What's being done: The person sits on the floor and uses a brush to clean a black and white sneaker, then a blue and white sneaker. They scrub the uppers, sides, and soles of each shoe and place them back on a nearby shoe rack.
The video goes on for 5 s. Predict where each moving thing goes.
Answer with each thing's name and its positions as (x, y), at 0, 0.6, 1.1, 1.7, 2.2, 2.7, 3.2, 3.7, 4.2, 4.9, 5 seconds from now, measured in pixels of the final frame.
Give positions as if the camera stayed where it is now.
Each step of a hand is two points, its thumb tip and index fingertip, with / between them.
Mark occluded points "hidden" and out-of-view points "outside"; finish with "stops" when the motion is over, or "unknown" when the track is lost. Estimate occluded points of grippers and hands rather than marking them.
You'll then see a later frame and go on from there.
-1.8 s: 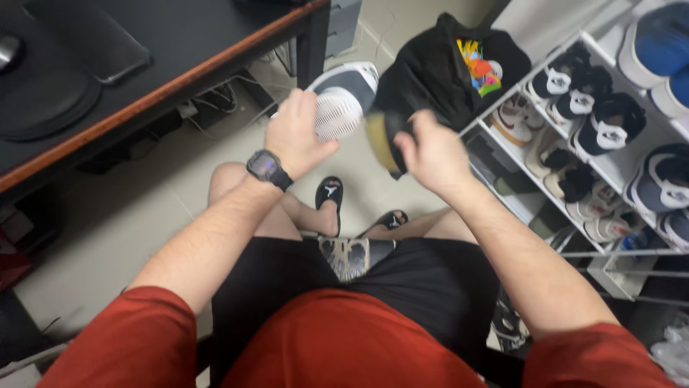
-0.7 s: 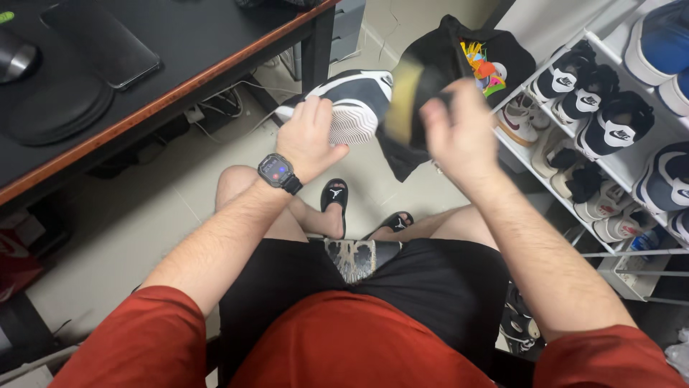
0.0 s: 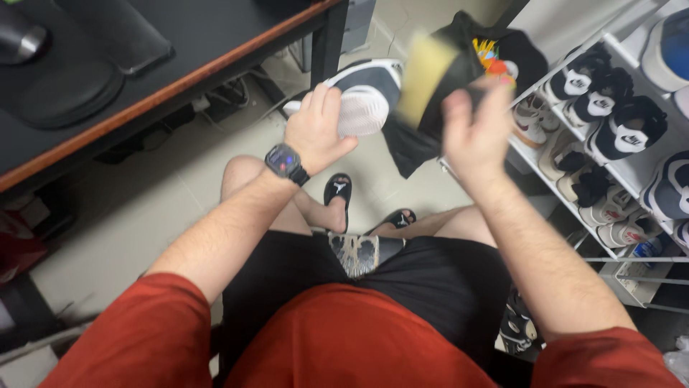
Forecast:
black and white Nike sneaker: (358, 97) (352, 99) (348, 105) (349, 98) (352, 103) (349, 97) (356, 108) (344, 86) (359, 97) (375, 92) (376, 92)
black brush with yellow bristles: (436, 88) (410, 162) (410, 70) (391, 124) (405, 93) (405, 139) (415, 64) (394, 168) (409, 116) (435, 125) (424, 122)
left hand: (351, 137)/(340, 98) (355, 125)/(325, 90) (356, 129)/(326, 94) (355, 126)/(325, 92) (347, 124)/(331, 88) (350, 123)/(331, 83) (359, 134)/(339, 91) (351, 115)/(323, 79) (364, 119)/(342, 88) (373, 109)/(359, 76) (372, 110)/(359, 81)
right hand: (438, 110)/(457, 99) (403, 153)/(419, 135) (417, 108)/(436, 98) (396, 126)/(418, 113) (415, 111)/(436, 98) (408, 130)/(425, 117) (421, 93)/(441, 83) (389, 144)/(407, 132) (413, 122)/(433, 110) (448, 136)/(464, 125) (438, 145)/(455, 134)

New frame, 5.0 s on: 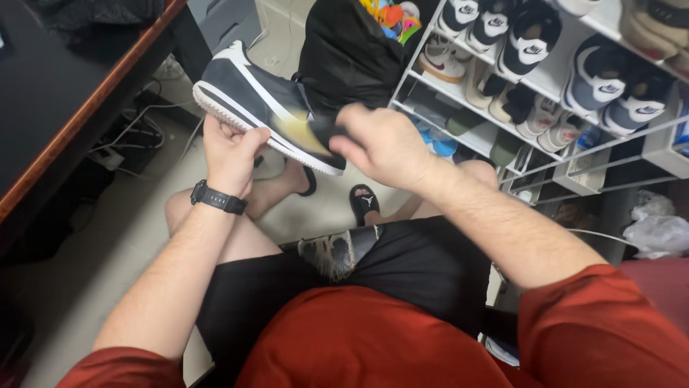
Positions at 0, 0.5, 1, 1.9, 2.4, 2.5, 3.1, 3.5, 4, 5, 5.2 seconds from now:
black and white Nike sneaker: (262, 110) (260, 105) (267, 106) (262, 98) (267, 99) (265, 100) (266, 91) (272, 119) (264, 115) (282, 134) (306, 150)
black brush with yellow bristles: (315, 131) (353, 131) (323, 111) (341, 125) (337, 149) (342, 134) (352, 123) (297, 153) (324, 135) (381, 177) (395, 199)
left hand: (265, 131)/(240, 104) (260, 124)/(227, 92) (262, 127)/(243, 94) (250, 111)/(242, 100) (263, 116)/(244, 98) (264, 115)/(242, 94) (252, 111)/(242, 86) (233, 102)/(260, 98) (214, 94)/(248, 89) (246, 97)/(286, 94) (271, 114)/(308, 115)
right hand: (341, 149)/(354, 131) (352, 145)/(366, 129) (352, 130)/(364, 109) (349, 134)/(363, 116) (353, 148)/(362, 130) (349, 141)/(362, 121) (360, 128)/(376, 110) (337, 163)/(335, 140) (343, 141)/(344, 130) (349, 117)/(334, 91) (334, 138)/(320, 121)

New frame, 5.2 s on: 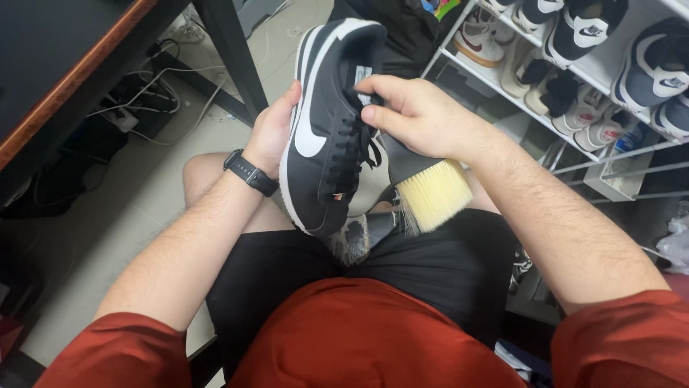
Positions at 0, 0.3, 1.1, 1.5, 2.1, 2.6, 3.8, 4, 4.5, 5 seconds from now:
black and white Nike sneaker: (328, 124) (328, 132) (324, 126) (297, 88) (307, 96) (308, 95) (292, 83) (296, 83) (307, 92) (307, 89)
black brush with yellow bristles: (422, 179) (431, 158) (445, 138) (430, 82) (392, 88) (354, 117) (421, 183) (416, 193) (377, 100) (406, 105)
left hand: (295, 83)/(333, 86) (302, 90)/(340, 96) (311, 101)/(335, 105) (252, 82)/(294, 71) (253, 90)/(286, 84) (256, 86)/(289, 78) (250, 70)/(277, 69) (249, 70)/(283, 67) (262, 62)/(299, 60) (256, 66)/(295, 57)
right hand: (362, 109)/(348, 91) (369, 101)/(354, 95) (394, 70)/(380, 72) (440, 36)/(413, 68) (401, 78)/(418, 58) (389, 104)/(401, 80) (380, 137)/(355, 112) (370, 146)/(351, 126) (404, 81)/(419, 66) (409, 91)/(420, 80)

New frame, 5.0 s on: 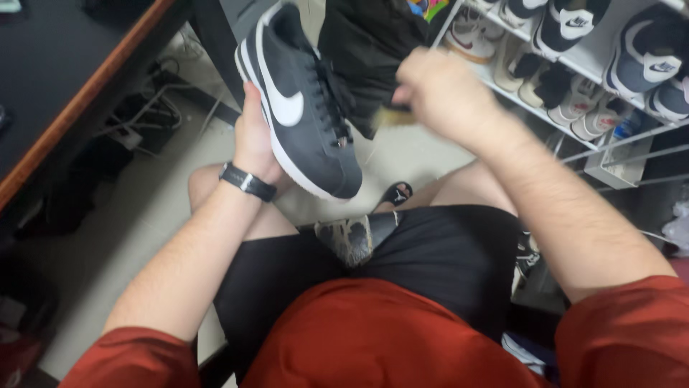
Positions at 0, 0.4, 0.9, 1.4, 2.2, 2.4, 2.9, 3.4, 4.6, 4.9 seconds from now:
black and white Nike sneaker: (298, 102) (313, 136) (317, 152) (317, 98) (298, 84) (306, 89) (296, 82) (298, 84) (334, 85) (340, 89)
black brush with yellow bristles: (394, 114) (433, 156) (420, 148) (465, 55) (419, 110) (439, 63) (410, 89) (427, 91) (413, 197) (406, 197)
left hand: (247, 83)/(285, 72) (288, 89)/(327, 99) (299, 101)/(326, 111) (279, 95)/(305, 96) (285, 111)/(279, 82) (277, 110)/(286, 85) (261, 100)/(283, 80) (282, 104)/(285, 81) (305, 137)/(316, 131) (297, 124)/(287, 92)
right hand: (396, 100)/(406, 89) (377, 98)/(352, 88) (358, 107)/(346, 118) (483, 4)/(447, 32) (425, 65)/(443, 55) (446, 29)/(442, 22) (440, 37)/(442, 27) (416, 66)/(433, 55) (359, 143)/(383, 148) (355, 140)/(351, 143)

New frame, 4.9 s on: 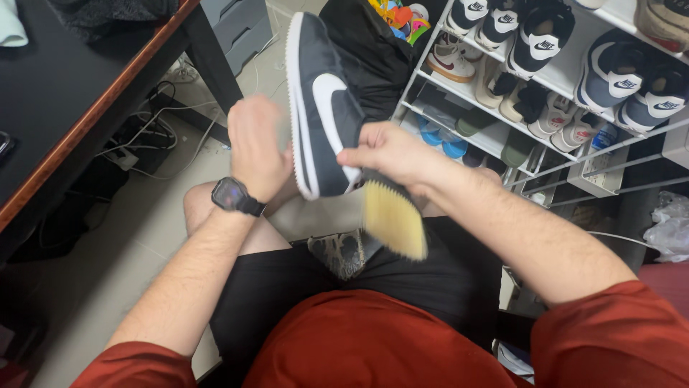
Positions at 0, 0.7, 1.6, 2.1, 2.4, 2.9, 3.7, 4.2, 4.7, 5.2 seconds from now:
black and white Nike sneaker: (325, 108) (296, 123) (323, 159) (314, 150) (314, 148) (318, 149) (317, 161) (328, 143) (350, 150) (314, 128)
black brush with yellow bristles: (392, 211) (435, 92) (339, 121) (379, 50) (381, 61) (329, 92) (385, 61) (380, 49) (438, 34) (390, 59)
left hand: (285, 141)/(274, 111) (256, 123)/(298, 117) (284, 131)/(310, 148) (276, 128)/(310, 132) (274, 126)/(315, 136) (282, 127)/(317, 137) (276, 125)/(330, 128) (293, 133)/(311, 138) (333, 166)/(341, 143) (335, 157)/(325, 131)
right hand: (341, 157)/(338, 159) (446, 47)/(418, 88) (377, 104)/(384, 69) (390, 75)/(398, 54) (398, 81)/(402, 62) (371, 94)/(372, 73) (404, 64)/(420, 26) (416, 65)/(427, 29) (478, 29)/(486, 7) (403, 50)/(419, 24)

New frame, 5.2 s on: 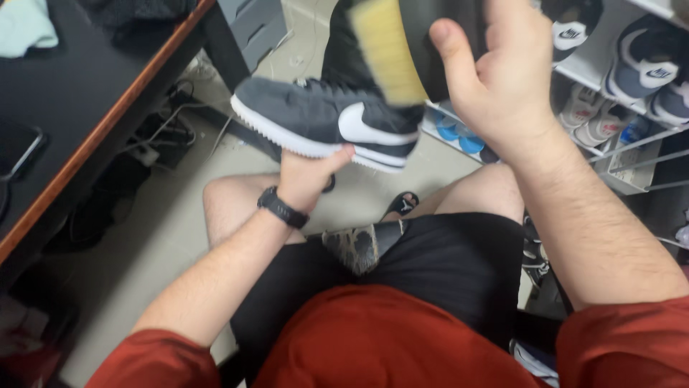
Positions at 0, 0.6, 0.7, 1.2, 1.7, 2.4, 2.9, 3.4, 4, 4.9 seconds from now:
black and white Nike sneaker: (328, 122) (294, 100) (292, 100) (279, 96) (280, 95) (271, 89) (275, 92) (289, 95) (344, 114) (341, 113)
black brush with yellow bristles: (407, 48) (391, 78) (390, 65) (319, 96) (383, 85) (352, 106) (421, 64) (416, 70) (422, 162) (409, 137)
left hand: (349, 152)/(339, 125) (317, 126)/(300, 104) (311, 124)/(295, 102) (316, 121)/(296, 99) (307, 125)/(287, 99) (296, 117)/(275, 94) (281, 113)/(285, 98) (259, 105)/(285, 93) (309, 119)/(348, 148) (351, 156)/(321, 116)
right hand: (420, 39)/(437, 11) (396, 96)/(411, 74) (390, 77)/(411, 47) (364, 110)/(374, 79) (403, 94)/(415, 66) (391, 107)/(386, 89) (435, 54)/(453, 21) (442, 54)/(450, 27) (379, 90)/(369, 104) (386, 63)/(377, 102)

